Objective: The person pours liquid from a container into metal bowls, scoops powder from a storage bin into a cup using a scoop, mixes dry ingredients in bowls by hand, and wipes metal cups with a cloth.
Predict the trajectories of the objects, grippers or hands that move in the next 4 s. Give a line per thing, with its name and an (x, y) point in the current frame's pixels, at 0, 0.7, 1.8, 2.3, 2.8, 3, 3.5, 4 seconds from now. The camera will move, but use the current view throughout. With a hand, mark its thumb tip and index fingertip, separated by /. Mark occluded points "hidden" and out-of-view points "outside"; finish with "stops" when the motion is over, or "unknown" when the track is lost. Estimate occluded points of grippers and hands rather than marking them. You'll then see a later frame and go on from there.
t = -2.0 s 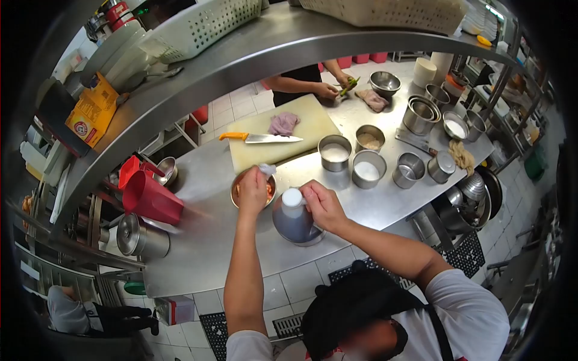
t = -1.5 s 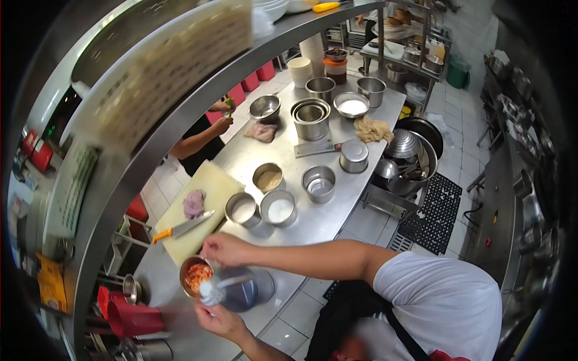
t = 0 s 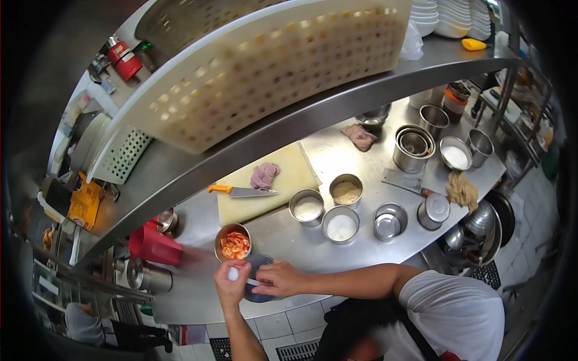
translucent plastic jug: (256, 277) (252, 276) (299, 283) (310, 298) (345, 289) (360, 287) (313, 323) outside
white jug cap: (233, 273) (230, 275) (289, 284) (318, 306) (304, 326) (269, 266) (315, 345) outside
left hand: (248, 265)/(244, 265) (244, 289)/(240, 272) (298, 290)/(277, 281) (320, 309)/(302, 301) (306, 320)/(292, 316) (275, 269)/(261, 263) (320, 342)/(307, 342) outside
right hand: (254, 291)/(263, 283) (250, 288)/(255, 283) (308, 294)/(308, 288) (333, 305)/(340, 298) (364, 285)/(374, 280) (381, 282)/(390, 277) (331, 329)/(339, 319) outside

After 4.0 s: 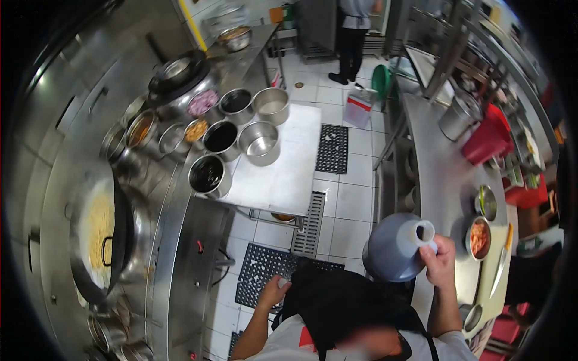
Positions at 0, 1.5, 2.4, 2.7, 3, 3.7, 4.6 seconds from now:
translucent plastic jug: (398, 247) hidden (309, 120) (311, 119) (311, 119) (314, 119) (316, 120)
white jug cap: (284, 283) hidden (305, 309) (309, 307) (311, 307) (313, 307) (319, 309)

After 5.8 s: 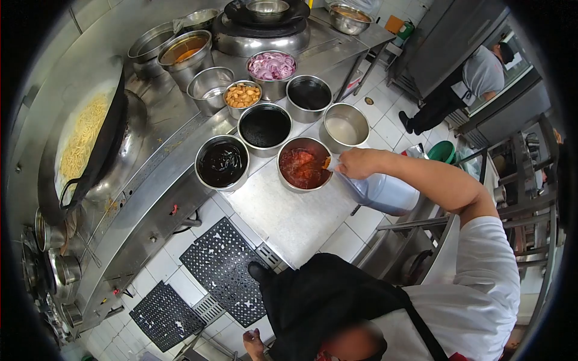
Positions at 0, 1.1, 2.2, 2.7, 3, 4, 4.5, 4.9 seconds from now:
white jug cap: (252, 334) (271, 179) (257, 199) (219, 306) (221, 313) stops
left hand: (255, 330)/(249, 332) (280, 172)/(273, 165) (269, 191)/(261, 183) (222, 295)/(220, 293) (223, 304)/(221, 303) stops

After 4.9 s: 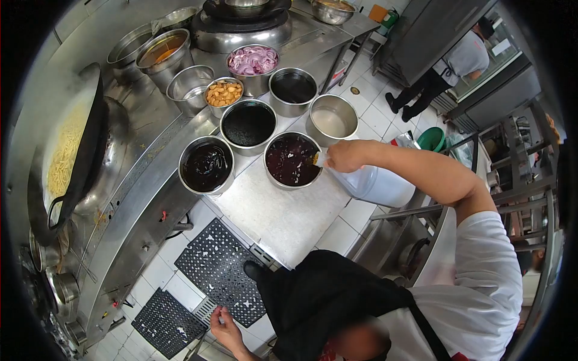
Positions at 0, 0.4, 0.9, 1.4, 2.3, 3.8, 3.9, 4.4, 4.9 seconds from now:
translucent plastic jug: (372, 182) (372, 183) (372, 183) (365, 176) outside outside outside outside outside
white jug cap: (221, 318) (221, 318) (220, 318) (212, 313) (359, 354) outside outside outside outside
left hand: (223, 309)/(220, 309) (222, 310)/(221, 310) (222, 310)/(220, 310) (215, 303)/(214, 304) (371, 359)/(371, 354) outside outside outside outside
right hand: (327, 164)/(343, 166) (326, 165)/(344, 167) (326, 164)/(344, 166) (330, 142)/(343, 146) (340, 360)/(342, 355) outside outside outside outside

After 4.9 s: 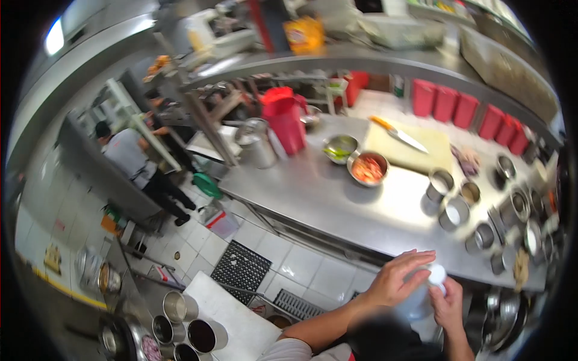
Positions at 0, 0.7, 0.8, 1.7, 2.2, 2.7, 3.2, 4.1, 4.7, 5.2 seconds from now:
translucent plastic jug: (420, 296) (417, 316) (416, 314) (439, 342) (457, 303) hidden hidden hidden hidden hidden
white jug cap: (435, 273) (435, 303) (427, 303) (452, 314) (477, 282) hidden hidden hidden hidden hidden
empty steel cup: (480, 238) (480, 238) (480, 238) (480, 238) (480, 238) (480, 238) (480, 238) (480, 238) (475, 239) (461, 243)
left hand: (427, 282)/(430, 251) (251, 161)/(229, 153) (265, 185)/(244, 166) (396, 347)/(396, 317) (342, 355)/(336, 332) (332, 325)/(328, 302) (422, 303)/(421, 284) (451, 276)/(448, 265) (431, 257)/(431, 241) (451, 233)/(454, 235)
right hand: (431, 288)/(430, 289) (428, 315)/(429, 314) (425, 314)/(426, 312) (448, 321)/(447, 326) (476, 282)/(475, 285) (478, 271)/(481, 270) (482, 263)/(485, 263) (491, 250)/(493, 247) (486, 246)/(488, 241) (480, 249)/(481, 246)

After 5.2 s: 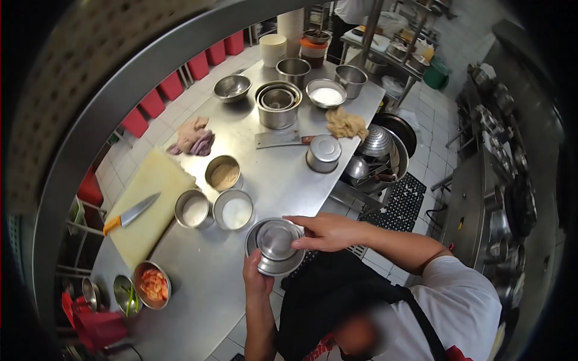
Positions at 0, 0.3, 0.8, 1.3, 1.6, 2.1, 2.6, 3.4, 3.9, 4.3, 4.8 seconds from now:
empty steel cup: (275, 246) (282, 216) (309, 188) (267, 239) (255, 250) (266, 246) (287, 273) (243, 273) stops
tan cloth: (347, 125) (347, 125) (341, 124) (340, 125) (329, 122) (344, 168) (288, 243) (285, 182) stops
left hand: (256, 251)/(261, 236) (264, 220)/(270, 209) (310, 194)/(317, 188) (276, 255)/(271, 254) (263, 262)/(255, 270) (294, 257)/(293, 258) (302, 299)/(307, 293) (246, 296)/(231, 298) unknown
right hand: (298, 232)/(294, 216) (341, 160)/(334, 158) (352, 114)/(347, 111) (350, 111)/(347, 103) (346, 124)/(339, 115) (368, 178)/(359, 163) (284, 258)/(273, 266) (293, 211)/(279, 195) (275, 300)/(267, 291) (262, 296)/(259, 285) (223, 318)/(216, 307)

